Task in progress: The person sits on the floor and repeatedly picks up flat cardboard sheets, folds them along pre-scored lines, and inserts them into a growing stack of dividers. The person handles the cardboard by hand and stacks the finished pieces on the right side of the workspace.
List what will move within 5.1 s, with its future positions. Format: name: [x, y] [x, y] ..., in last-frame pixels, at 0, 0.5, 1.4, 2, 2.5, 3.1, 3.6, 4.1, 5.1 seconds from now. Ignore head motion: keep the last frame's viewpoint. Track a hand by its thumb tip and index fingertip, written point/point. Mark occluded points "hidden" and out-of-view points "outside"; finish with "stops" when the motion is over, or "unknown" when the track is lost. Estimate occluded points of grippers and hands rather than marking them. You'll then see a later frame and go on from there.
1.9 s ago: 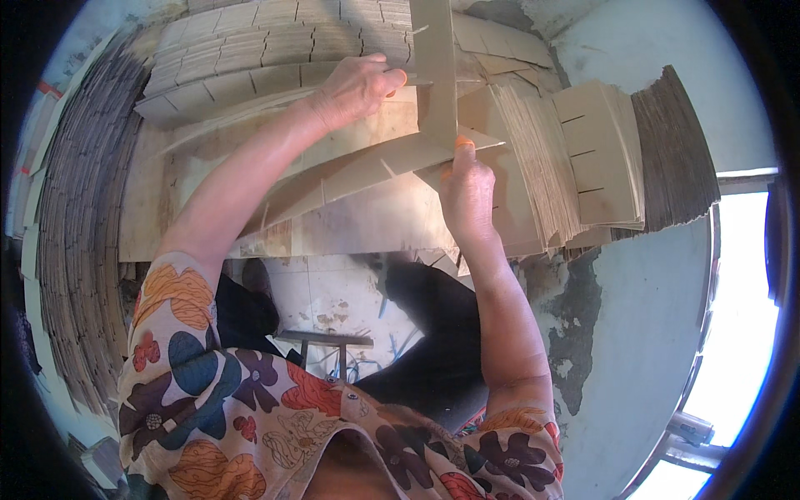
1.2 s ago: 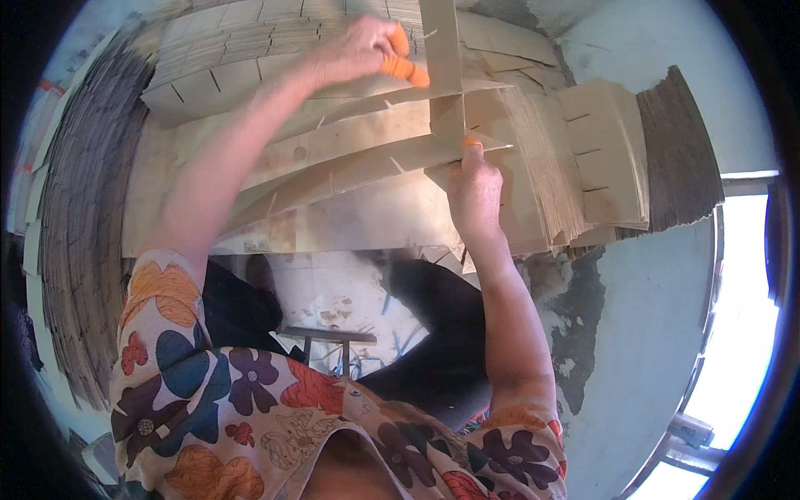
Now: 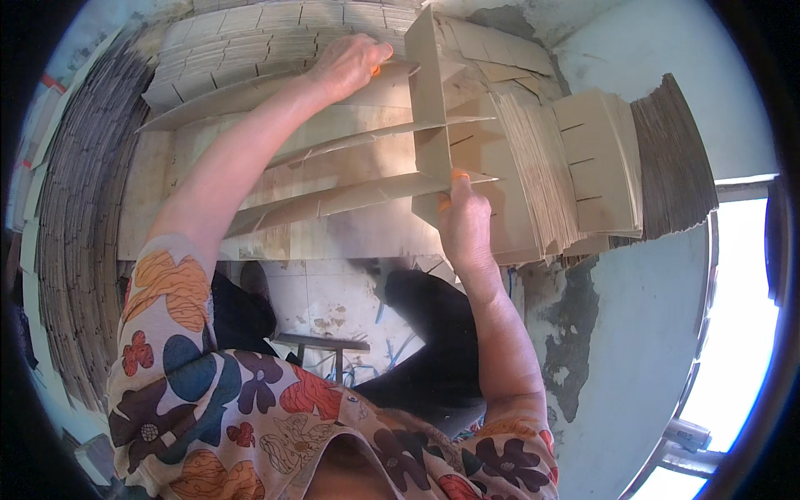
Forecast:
cardboard divider grid: [394, 162] [384, 172] [366, 179] [348, 175] [342, 167] [334, 198] [311, 189] [309, 189] [339, 192]
long slotted cardboard strip: [288, 85] [294, 110] [304, 133] [315, 137] [307, 134] [246, 193] stops
short slotted cardboard sheet: hidden hidden hidden hidden [509, 173] [566, 172] [440, 182] [421, 194] [401, 206]
short slotted cardboard sheet: hidden hidden hidden hidden hidden hidden hidden [508, 183] [494, 169]
left hand: [371, 63]/[370, 60] [385, 84]/[376, 79] [389, 112]/[385, 105] [279, 143]/[279, 119] [232, 136]/[236, 112] [331, 234]/[318, 203] [359, 226]/[357, 210] [362, 222]/[362, 209] [366, 229]/[358, 210]
right hand: [444, 197]/[452, 179] [461, 216]/[464, 204] [477, 239]/[475, 231] [466, 223]/[467, 209] [516, 220]/[537, 201] [577, 206]/[587, 192] [493, 214]/[505, 181] [467, 222]/[474, 182] [512, 191]/[529, 175]

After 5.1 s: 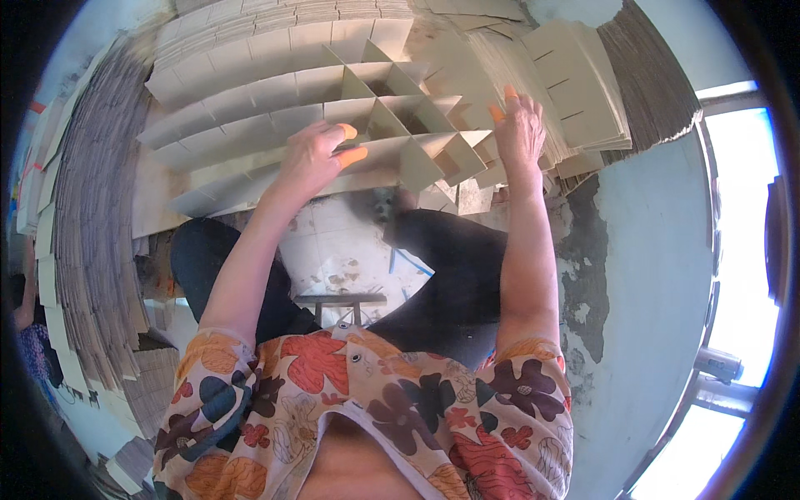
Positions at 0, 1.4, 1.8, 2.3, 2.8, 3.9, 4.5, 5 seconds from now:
cardboard divider grid: [331, 122] [289, 131] [290, 131] [289, 131] [294, 129] [329, 126] [299, 134] [268, 140]
short slotted cardboard sheet: [472, 94] [356, 91] [348, 94] [340, 96] [331, 104] [338, 126] stops
short slotted cardboard sheet: hidden [466, 94] [466, 94] [466, 94] [466, 94] [484, 101] [387, 78] [280, 114]
left hand: [360, 154]/[351, 137] [332, 159]/[329, 150] [335, 156]/[332, 146] [337, 156]/[332, 147] [336, 151]/[333, 142] [310, 168]/[300, 145] [277, 170]/[269, 155] [282, 167]/[274, 161]
right hand: [493, 111]/[505, 94] [420, 130]/[416, 88] [409, 132]/[414, 121] [405, 138]/[405, 124] [391, 150]/[398, 145] [509, 133]/[521, 116] [444, 84]/[453, 41] [330, 118]/[319, 81]

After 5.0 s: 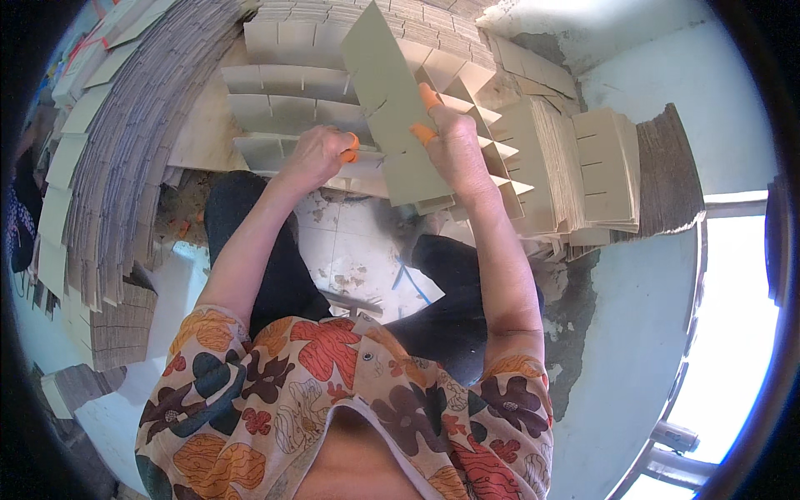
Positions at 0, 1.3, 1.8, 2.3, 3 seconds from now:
cardboard divider grid: [350, 127] [402, 135] [402, 135] [331, 122] [364, 127]
short slotted cardboard sheet: [394, 110] [373, 134] [373, 134] hidden hidden
short slotted cardboard sheet: [525, 156] [530, 156] [590, 132] [357, 90] [311, 101]
left hand: [353, 156]/[348, 148] [340, 155]/[338, 133] [329, 152]/[322, 130] [298, 153]/[296, 143] [309, 147]/[309, 139]
right hand: [422, 131]/[424, 97] [539, 196]/[555, 187] [585, 169]/[590, 169] [401, 110]/[411, 80] [353, 115]/[352, 109]

